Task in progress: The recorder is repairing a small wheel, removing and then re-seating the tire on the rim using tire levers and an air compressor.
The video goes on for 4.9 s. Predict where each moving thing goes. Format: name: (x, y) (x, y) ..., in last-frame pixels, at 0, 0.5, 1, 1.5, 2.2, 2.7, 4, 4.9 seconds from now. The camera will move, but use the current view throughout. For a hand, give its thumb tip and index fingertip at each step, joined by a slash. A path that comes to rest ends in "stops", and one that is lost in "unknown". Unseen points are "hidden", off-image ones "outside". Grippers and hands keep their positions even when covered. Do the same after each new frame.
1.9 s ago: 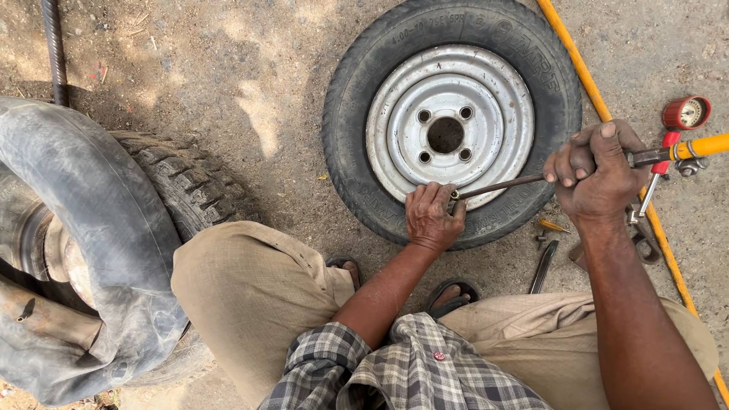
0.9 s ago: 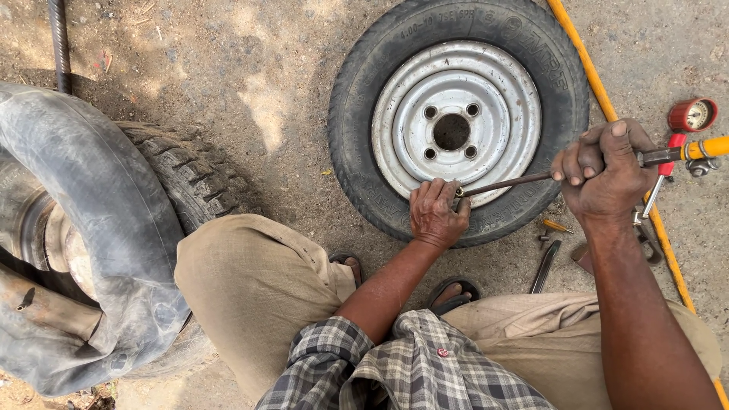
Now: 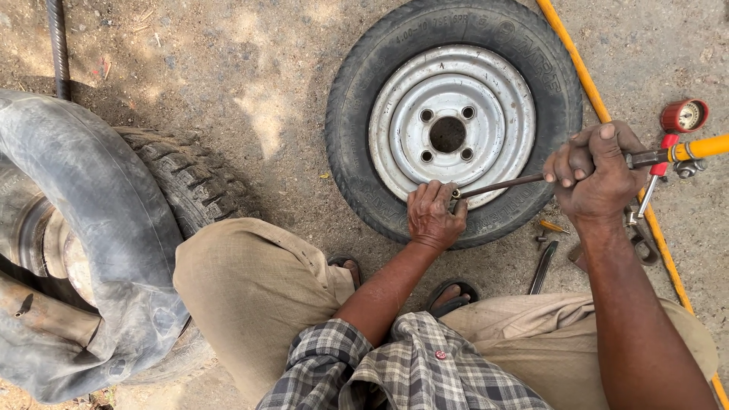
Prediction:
metal air inflator wand with yellow hose: (571, 171) (571, 171) (568, 170) (564, 172) (580, 172) (570, 151) (565, 158) (563, 148)
left hand: (462, 203)/(455, 188) (463, 203)/(455, 188) (462, 203)/(454, 188) (459, 202)/(450, 188) (454, 208)/(448, 184) stops
right hand: (611, 128)/(580, 151) (609, 126)/(580, 150) (608, 128)/(578, 150) (603, 131)/(574, 152) (623, 130)/(589, 161) (605, 103)/(575, 133) (592, 117)/(563, 144) (597, 104)/(571, 132)

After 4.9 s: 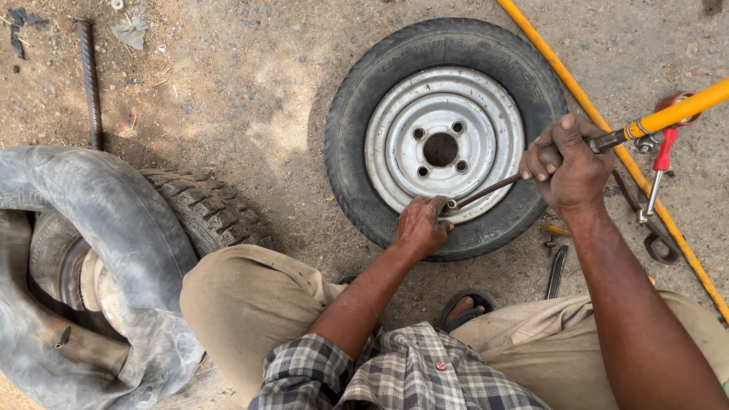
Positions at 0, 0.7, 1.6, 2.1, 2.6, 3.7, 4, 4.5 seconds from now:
metal air inflator wand with yellow hose: (547, 162) (542, 162) (543, 164) (529, 176) (531, 176) (530, 170) (534, 169) (529, 162)
right hand: (571, 119)/(553, 146) (565, 116)/(549, 149) (567, 119)/(548, 146) (543, 140)/(528, 166) (547, 139)/(532, 164) (548, 132)/(529, 154) (555, 129)/(535, 159) (547, 123)/(529, 146)

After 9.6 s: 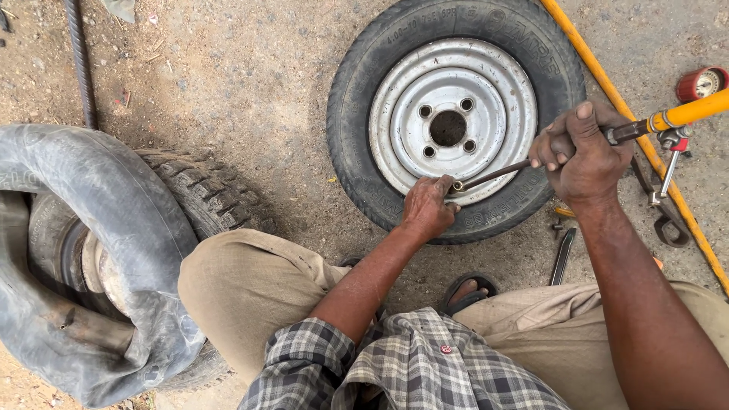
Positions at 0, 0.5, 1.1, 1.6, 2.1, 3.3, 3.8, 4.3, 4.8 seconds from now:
metal air inflator wand with yellow hose: (557, 150) (562, 155) (555, 146) (557, 147) (556, 141) (554, 138) (626, 122) (607, 139) (596, 146)
left hand: (457, 207)/(452, 182) (455, 181)/(446, 164) (454, 189)/(452, 136) (456, 187)/(451, 146) (455, 182)/(453, 139) (452, 179)/(449, 142) (444, 149)/(432, 127) (436, 174)/(419, 178) (426, 168)/(415, 171)
right hand: (588, 107)/(565, 140) (591, 110)/(566, 138) (565, 108)/(540, 135) (576, 104)/(549, 132) (573, 97)/(548, 128) (572, 93)/(545, 121) (697, 42)/(662, 64) (663, 72)/(649, 74) (654, 80)/(634, 91)

